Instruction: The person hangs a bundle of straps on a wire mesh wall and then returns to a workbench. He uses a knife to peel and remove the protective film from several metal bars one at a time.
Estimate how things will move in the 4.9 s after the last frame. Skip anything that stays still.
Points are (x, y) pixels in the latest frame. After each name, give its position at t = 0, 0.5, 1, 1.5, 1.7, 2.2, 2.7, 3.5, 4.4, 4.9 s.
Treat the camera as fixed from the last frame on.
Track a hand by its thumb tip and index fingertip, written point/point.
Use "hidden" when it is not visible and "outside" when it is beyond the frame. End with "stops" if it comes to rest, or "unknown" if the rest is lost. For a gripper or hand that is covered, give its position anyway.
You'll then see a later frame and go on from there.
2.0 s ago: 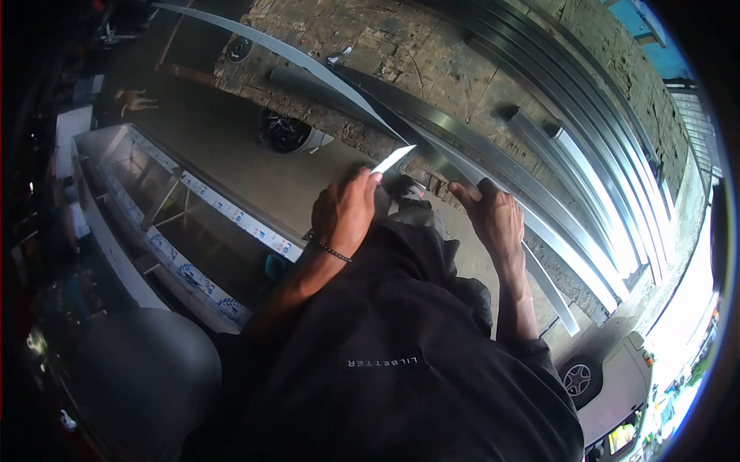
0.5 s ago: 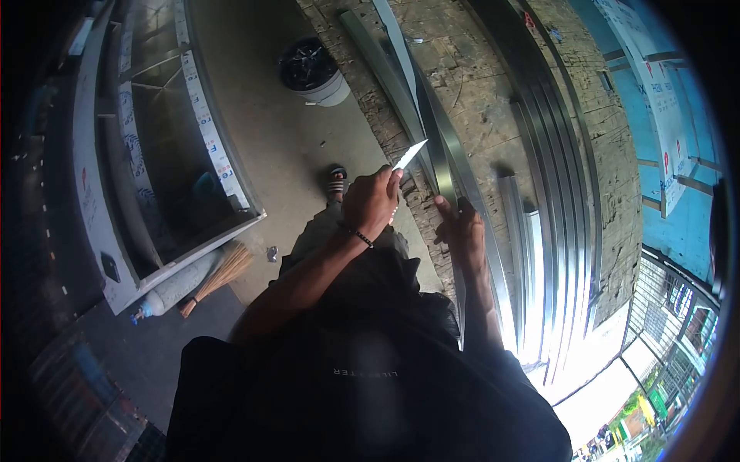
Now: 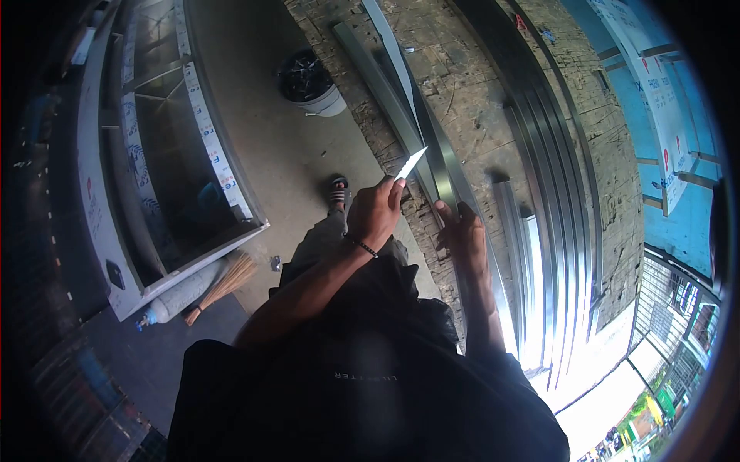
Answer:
flat steel knife blade: (404, 171) (404, 166) (412, 165) (412, 163) (417, 163) (404, 167) (414, 165) (425, 163) (422, 162) (429, 160)
long metal bar: (435, 156) (443, 153) (446, 152) (449, 152) (450, 152) (451, 155) (454, 156) (459, 152) stops
left hand: (402, 181)/(393, 191) (404, 175)/(395, 185) (412, 174)/(402, 183) (412, 172)/(401, 182) (413, 171)/(402, 180) (407, 174)/(395, 184) (413, 172)/(403, 187) (421, 170)/(411, 189) (422, 168)/(418, 190) (431, 168)/(426, 192)
right hand: (437, 202)/(446, 217) (447, 199)/(452, 214) (452, 196)/(455, 209) (458, 196)/(453, 215) (458, 196)/(453, 218) (457, 196)/(461, 214) (459, 199)/(472, 214) (463, 199)/(480, 205) stops

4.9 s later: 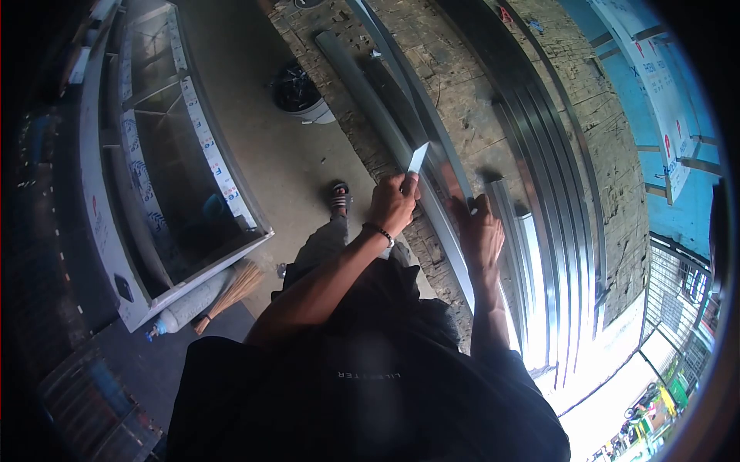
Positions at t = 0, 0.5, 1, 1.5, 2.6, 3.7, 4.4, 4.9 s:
flat steel knife blade: (414, 165) (405, 169) (408, 172) (408, 170) (404, 161) (400, 73) (427, 75) (437, 70)
left hand: (417, 173)/(413, 197) (407, 176)/(403, 198) (406, 180)/(398, 195) (405, 178)/(398, 191) (401, 170)/(393, 185) (404, 77)/(388, 65) (431, 97)/(421, 78) (435, 96)/(433, 74)
right hand: (453, 203)/(471, 205) (453, 202)/(470, 208) (449, 202)/(461, 214) (445, 203)/(455, 216) (452, 199)/(456, 212) (452, 191)/(467, 214) stops

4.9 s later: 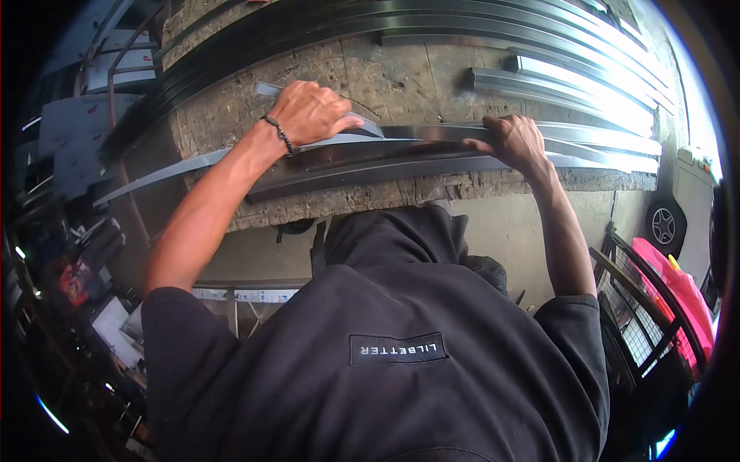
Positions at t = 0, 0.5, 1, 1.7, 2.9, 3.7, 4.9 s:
flat steel knife blade: (327, 110) (330, 98) (326, 96) (367, 83) (379, 84) (371, 84) (365, 85)
long metal bar: (416, 133) (416, 130) (415, 131) (425, 131) stops
left hand: (360, 123)/(331, 114) (364, 118)/(334, 105) (362, 116)/(329, 105) (399, 114)/(366, 95) (403, 113)/(377, 92) (395, 113)/(369, 95) (389, 112)/(361, 94)

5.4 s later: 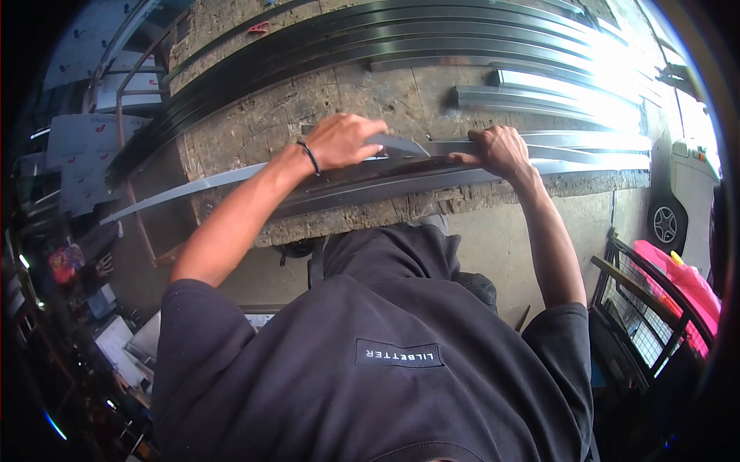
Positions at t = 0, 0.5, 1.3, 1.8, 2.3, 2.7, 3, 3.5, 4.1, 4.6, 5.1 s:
flat steel knife blade: (382, 141) (377, 162) (290, 191) (249, 275) (224, 265) (301, 157) (342, 115) (346, 106) (348, 105) (339, 104) (341, 107)
long metal bar: (422, 148) (413, 150) (373, 155) (362, 146) (380, 150) (389, 153) (406, 152) stops
left hand: (379, 149)/(377, 136) (364, 167)/(373, 153) (292, 202)/(289, 201) (259, 271)/(261, 275) (225, 266)/(239, 267) (319, 162)/(292, 159) (370, 143)/(342, 124) (368, 140)/(344, 117) stops
right hand: (450, 160)/(482, 148) (451, 158)/(483, 148) (454, 157)/(481, 145) (464, 156)/(483, 140) (466, 157)/(482, 142) (451, 158)/(481, 149) stops

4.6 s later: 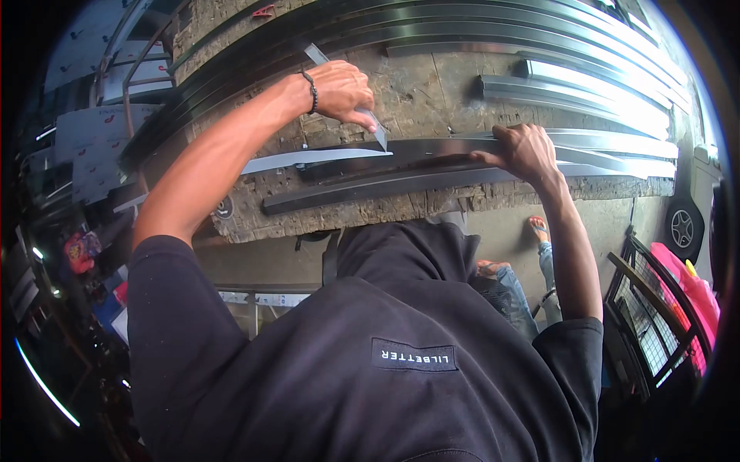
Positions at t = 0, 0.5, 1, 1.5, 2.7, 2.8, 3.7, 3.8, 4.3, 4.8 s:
flat steel knife blade: (351, 95) (354, 98) (337, 97) (385, 143) (364, 142) (342, 132) (360, 95) (359, 96) (353, 96) (335, 116)
left hand: (376, 131)/(351, 107) (379, 133)/(355, 109) (364, 131)/(340, 112) (387, 153)/(375, 150) (380, 142)/(352, 150) (371, 137)/(342, 137) (378, 128)/(359, 106) (377, 128)/(358, 106) (373, 127)/(351, 107) (350, 136)/(332, 121)

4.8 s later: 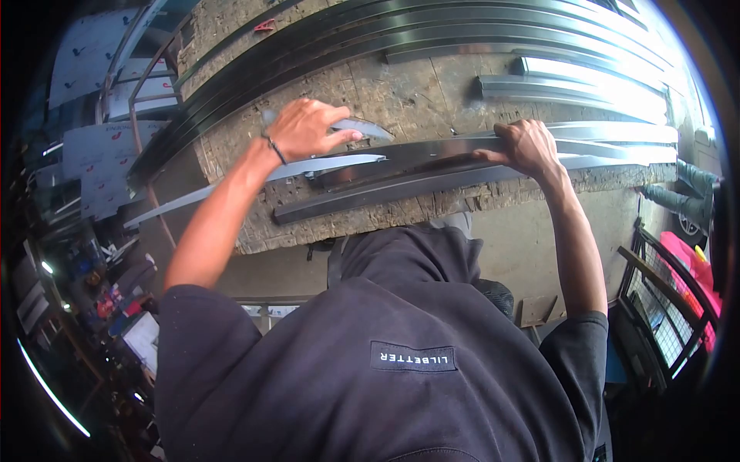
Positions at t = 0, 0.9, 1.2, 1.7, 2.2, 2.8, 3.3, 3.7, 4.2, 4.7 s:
flat steel knife blade: (341, 124) (369, 154) (286, 175) (177, 244) (159, 242) (232, 176) (227, 175) (210, 202) (179, 228) (140, 282)
long metal bar: (421, 150) (414, 152) (406, 150) (384, 152) (335, 146) (340, 141) (343, 152) (305, 169) (270, 169) (250, 161)
strip of protective film: hidden (328, 169) (310, 174) (219, 211) (201, 216) (243, 183) (250, 182) (225, 192) (170, 210) (141, 256)
left hand: (356, 142)/(338, 129) (365, 167)/(354, 165) (289, 189)/(274, 188) (182, 253)/(176, 259) (163, 250)/(162, 251) (235, 179)/(231, 183) (236, 175)/(239, 182) (211, 192)/(214, 200) (155, 219)/(157, 221) (127, 286)/(131, 288)
right hand: (475, 156)/(512, 144) (478, 155)/(510, 142) (478, 156)/(508, 141) (479, 155)/(507, 140) (487, 151)/(505, 141) (484, 150)/(500, 132) (471, 158)/(481, 131) (333, 184)/(338, 155) (314, 170)/(318, 146) (323, 154)/(323, 138)

